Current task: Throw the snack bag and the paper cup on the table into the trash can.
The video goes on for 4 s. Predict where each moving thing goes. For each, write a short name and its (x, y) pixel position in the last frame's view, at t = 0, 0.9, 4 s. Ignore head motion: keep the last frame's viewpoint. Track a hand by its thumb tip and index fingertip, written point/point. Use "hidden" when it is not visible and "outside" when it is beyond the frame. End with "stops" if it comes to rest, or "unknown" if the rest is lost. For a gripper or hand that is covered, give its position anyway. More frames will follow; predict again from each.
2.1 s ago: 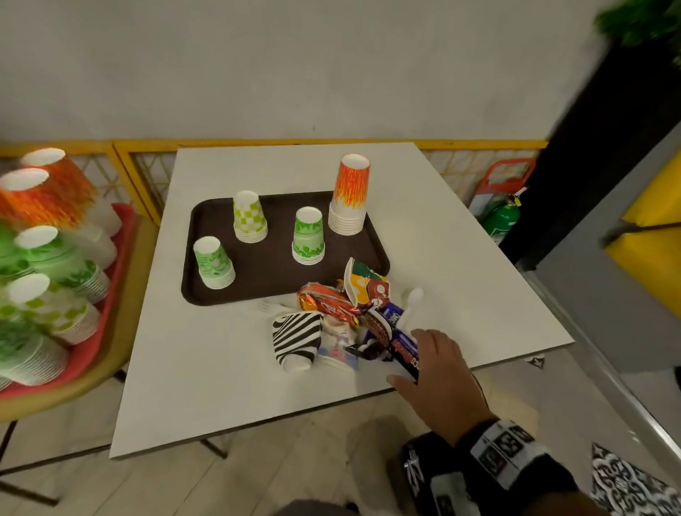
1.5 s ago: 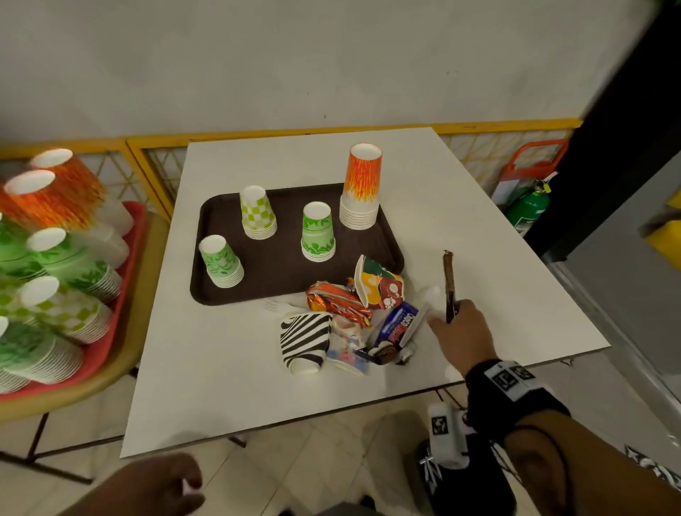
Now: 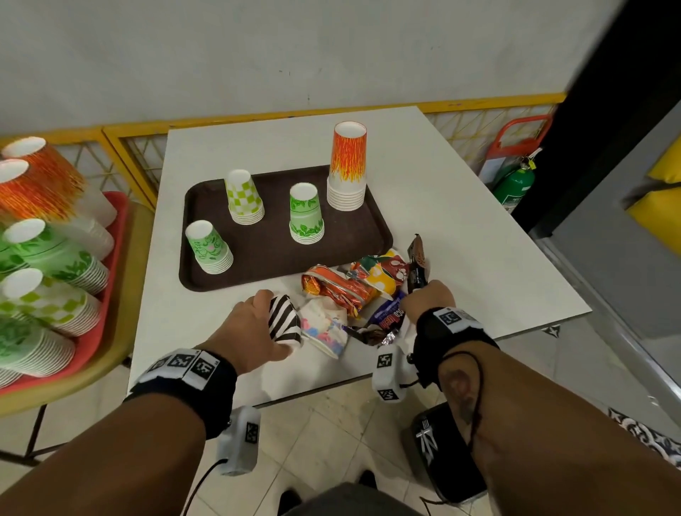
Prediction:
zebra-striped paper cup: (283, 320) (565, 364) hidden
dark chocolate bar wrapper: (417, 264) (637, 402) hidden
blue snack wrapper: (385, 317) (598, 406) hidden
left hand: (297, 349)/(273, 301) (607, 376)/(588, 376) unknown
right hand: (408, 300)/(419, 297) (585, 412)/(584, 405) unknown

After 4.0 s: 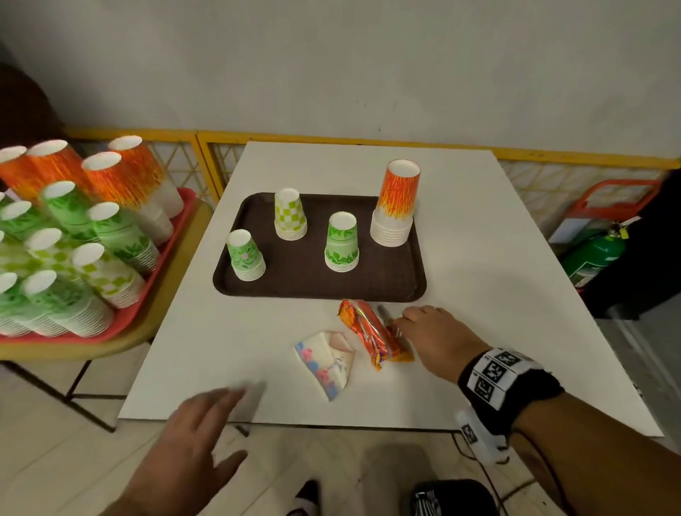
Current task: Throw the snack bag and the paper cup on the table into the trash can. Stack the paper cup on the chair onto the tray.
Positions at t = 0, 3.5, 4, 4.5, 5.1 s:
stack of green leaf-print cups: (66, 303) (66, 303) (66, 303) (88, 302) (111, 301)
stack of green leaf-print cups: (29, 304) (29, 304) (29, 304) (29, 304) (43, 292)

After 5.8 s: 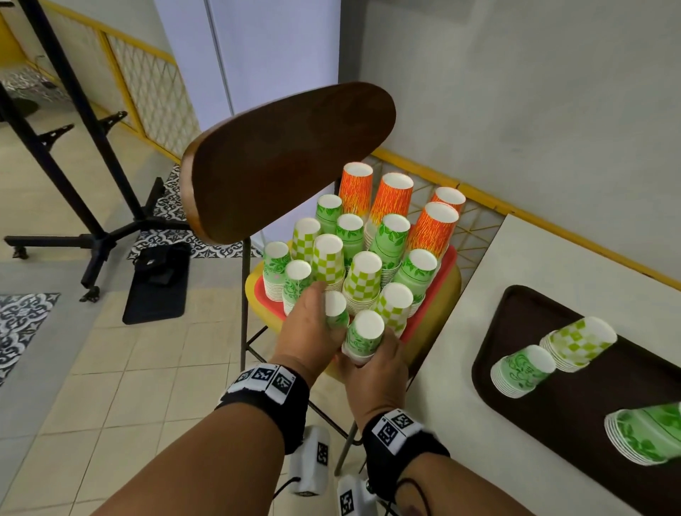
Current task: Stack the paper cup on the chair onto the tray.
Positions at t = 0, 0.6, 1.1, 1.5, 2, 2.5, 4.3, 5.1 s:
stack of green leaf-print cups: (363, 336) (376, 342) (414, 343) (573, 328) (537, 356) (530, 355) stops
stack of green leaf-print cups: (334, 312) (340, 325) (336, 322) (414, 274) (564, 301) hidden (564, 327) (564, 327)
stack of green leaf-print cups: (297, 284) (297, 284) (297, 284) (297, 284) (297, 284) (297, 284) hidden (325, 306)
stack of green leaf-print cups: (276, 270) (276, 270) (276, 270) (276, 270) (276, 270) (276, 270) (276, 270) (297, 277)
left hand: (346, 325)/(328, 287) (363, 350)/(348, 315) (368, 350)/(346, 314) (462, 303)/(437, 270) (627, 337)/(589, 292) unknown
right hand: (332, 358)/(373, 335) (344, 358)/(384, 337) (381, 358)/(418, 332) (539, 340)/(583, 324) (505, 376)/(537, 350) unknown

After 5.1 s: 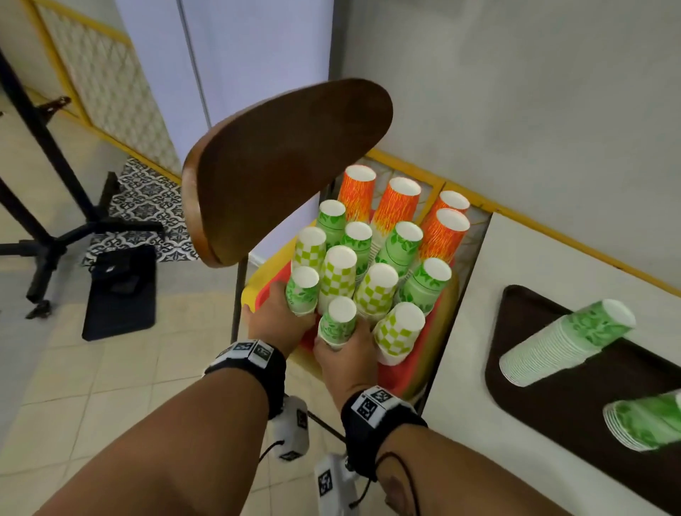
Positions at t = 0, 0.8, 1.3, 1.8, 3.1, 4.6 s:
stack of green leaf-print cups: (337, 322) (651, 288) (603, 295) (615, 305) stops
stack of green leaf-print cups: (302, 291) (446, 275) (544, 294) hidden (677, 274) (677, 274)
stack of lime checkered cups: (398, 333) (398, 333) (398, 333) (398, 333) (398, 333) (459, 340)
stack of lime checkered cups: (376, 290) (376, 290) (376, 290) (376, 290) (376, 290) (414, 295)
left hand: (319, 303)/(289, 283) (504, 307)/(444, 271) (592, 326)/(548, 293) unknown
right hand: (320, 334)/(340, 321) (629, 330)/(648, 283) (587, 321)/(607, 298) unknown

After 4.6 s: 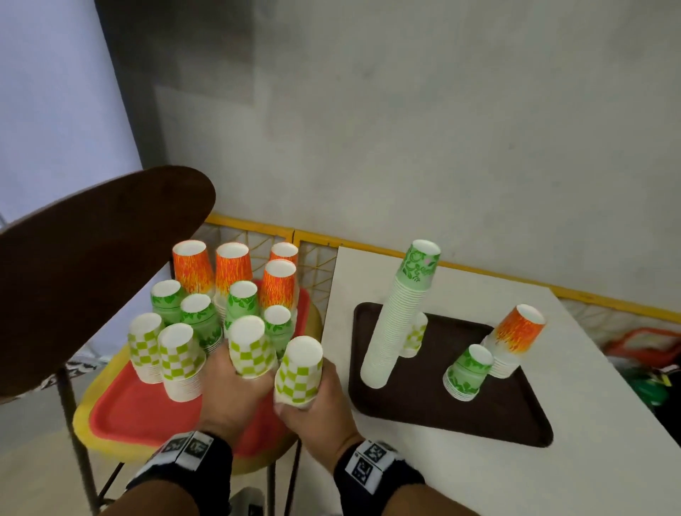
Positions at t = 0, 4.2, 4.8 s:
stack of lime checkered cups: (181, 361) hidden (208, 367)

